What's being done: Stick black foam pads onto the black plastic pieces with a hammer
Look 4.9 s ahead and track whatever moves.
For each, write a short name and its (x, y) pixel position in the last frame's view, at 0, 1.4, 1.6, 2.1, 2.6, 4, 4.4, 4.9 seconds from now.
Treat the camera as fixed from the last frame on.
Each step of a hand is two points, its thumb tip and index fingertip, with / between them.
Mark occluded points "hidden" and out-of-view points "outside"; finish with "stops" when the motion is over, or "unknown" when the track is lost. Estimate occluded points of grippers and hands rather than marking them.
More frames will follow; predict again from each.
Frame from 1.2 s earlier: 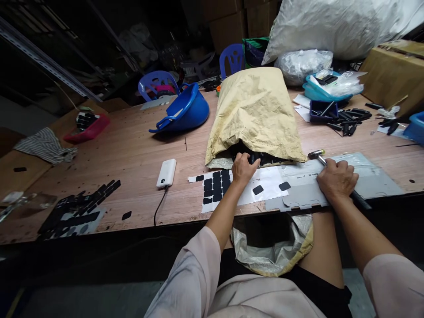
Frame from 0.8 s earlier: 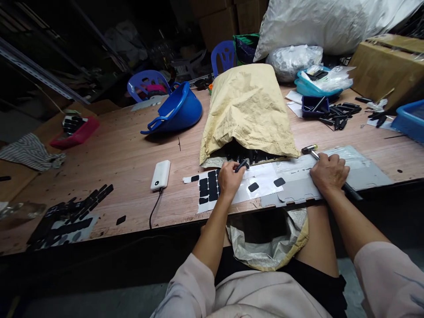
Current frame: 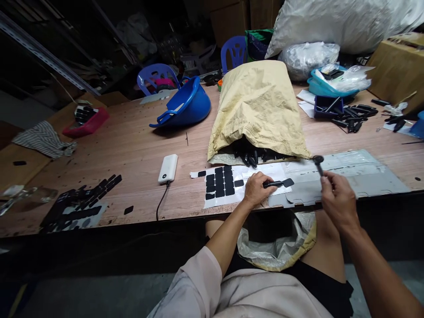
small hammer: (321, 172) (329, 160) (327, 158) (327, 158) (327, 159) (319, 168) (286, 190) (288, 190)
black plastic piece: hidden hidden hidden hidden (255, 161) (272, 184) stops
left hand: (274, 187)/(273, 183) (275, 187)/(274, 184) (275, 185)/(274, 185) (269, 229)/(265, 234) (253, 162)/(253, 164) (274, 187)/(273, 183) stops
right hand: (321, 177)/(317, 173) (332, 162)/(332, 157) (329, 163)/(330, 158) (329, 162)/(331, 159) (329, 162)/(331, 159) (320, 173)/(314, 168) (290, 196)/(284, 189) (294, 195)/(289, 187)

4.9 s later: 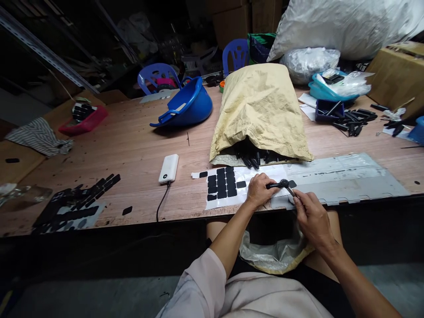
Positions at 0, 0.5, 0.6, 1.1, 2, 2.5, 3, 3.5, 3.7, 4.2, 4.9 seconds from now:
small hammer: (291, 192) (332, 162) (331, 160) (330, 160) (329, 162) (329, 161) (331, 163) (286, 191) (292, 189) (328, 161) (327, 159)
black plastic piece: hidden hidden hidden hidden (244, 167) (277, 184) (276, 184) (273, 183) (275, 184) (278, 183) (281, 231)
left hand: (278, 187)/(277, 184) (277, 187)/(277, 184) (278, 186)/(277, 184) (274, 239)/(273, 232) (248, 171)/(246, 173) (278, 188)/(276, 183) (278, 188)/(277, 183) (280, 187)/(278, 183) (281, 188)/(279, 182) (280, 188)/(278, 183) (283, 234)/(279, 230)
right hand: (298, 196)/(292, 189) (333, 165)/(333, 161) (332, 165)/(333, 162) (333, 165)/(332, 162) (332, 165)/(332, 163) (332, 165)/(332, 163) (330, 169)/(325, 166) (292, 196)/(285, 185) (296, 196)/(289, 183) (327, 165)/(327, 158) (329, 160)/(329, 158)

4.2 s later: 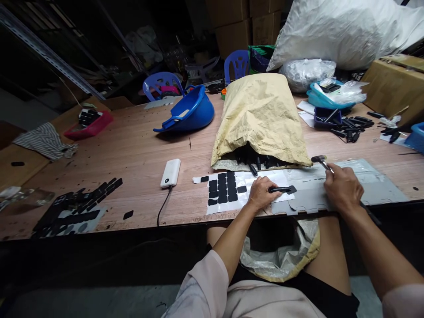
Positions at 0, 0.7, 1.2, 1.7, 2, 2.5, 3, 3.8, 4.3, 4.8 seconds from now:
small hammer: (327, 167) (326, 165) (326, 164) (325, 165) (325, 165) (318, 176) (284, 194) (329, 166) stops
black plastic piece: (278, 189) (282, 238) hidden hidden hidden hidden hidden hidden hidden hidden
black plastic piece: (254, 170) (254, 170) (254, 170) (253, 174) (277, 188) (276, 189) (273, 189) (277, 189) (281, 233) hidden
left hand: (280, 194)/(278, 189) (284, 241)/(279, 237) (262, 182)/(262, 188) (256, 179)/(255, 179) (274, 192)/(275, 189) (277, 193)/(275, 189) (277, 193)/(276, 188) (277, 192)/(275, 188) (283, 237)/(281, 236) (269, 236)/(268, 239)
right hand: (326, 171)/(325, 165) (328, 166)/(328, 164) (328, 167)/(328, 164) (328, 166)/(328, 164) (328, 167)/(327, 164) (318, 180)/(313, 172) (289, 199)/(280, 189) (330, 167)/(330, 162) stops

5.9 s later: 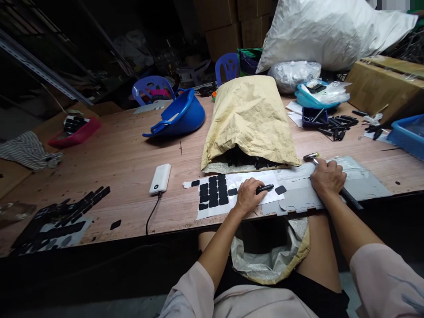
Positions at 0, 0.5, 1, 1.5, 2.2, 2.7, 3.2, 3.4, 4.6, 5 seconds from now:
small hammer: (317, 163) (306, 172) (277, 193) (310, 171) (316, 160) (315, 160) (313, 160) (314, 161) (295, 182) (270, 195)
black plastic piece: (264, 188) (265, 189) (264, 189) (266, 190) (280, 234) hidden hidden hidden hidden hidden
left hand: (264, 191)/(264, 187) (266, 193)/(266, 188) (266, 192)/(267, 188) (266, 193)/(266, 188) (279, 236)/(278, 228) (282, 239)/(284, 232) (231, 160)/(229, 160) (230, 162)/(228, 162) (264, 193)/(264, 189) (265, 193)/(263, 189)
right hand: (318, 164)/(318, 161) (306, 176)/(302, 167) (280, 198)/(273, 189) (309, 176)/(306, 168) (316, 162)/(315, 158) (316, 162)/(316, 159) (314, 164)/(316, 160) (314, 164)/(316, 160) (292, 183)/(289, 175) (274, 197)/(268, 187)

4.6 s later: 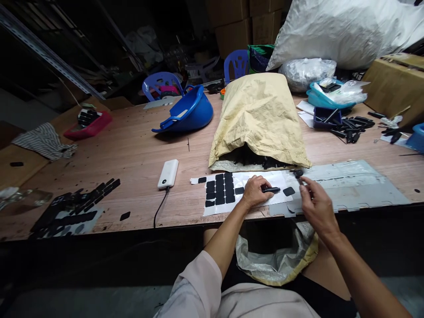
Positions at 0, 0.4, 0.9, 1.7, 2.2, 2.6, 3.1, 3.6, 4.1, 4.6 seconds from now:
small hammer: (305, 185) (279, 196) (301, 186) (324, 167) stops
black plastic piece: (271, 190) (269, 188) (272, 190) (287, 231) hidden hidden hidden hidden hidden hidden
left hand: (271, 194)/(271, 190) (272, 194)/(270, 190) (273, 194)/(271, 191) (286, 233)/(286, 228) (285, 242)/(284, 237) (240, 158)/(238, 155) (267, 195)/(268, 191) (271, 198)/(272, 194) stops
right hand: (302, 185)/(299, 177) (283, 199)/(276, 188) (299, 189)/(297, 178) (324, 168)/(325, 165) stops

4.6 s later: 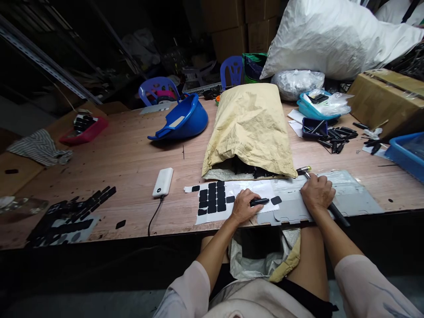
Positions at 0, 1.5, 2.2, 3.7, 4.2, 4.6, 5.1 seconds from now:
small hammer: (308, 176) (274, 208) (317, 182) (314, 178) stops
left hand: (260, 205)/(260, 199) (265, 206)/(266, 200) (264, 206)/(265, 201) (259, 264)/(262, 258) (258, 263)/(261, 258) (262, 265)/(267, 260) (220, 133)/(211, 127)
right hand: (309, 179)/(310, 175) (276, 215)/(271, 202) (316, 183)/(316, 179) (314, 181)/(316, 176) stops

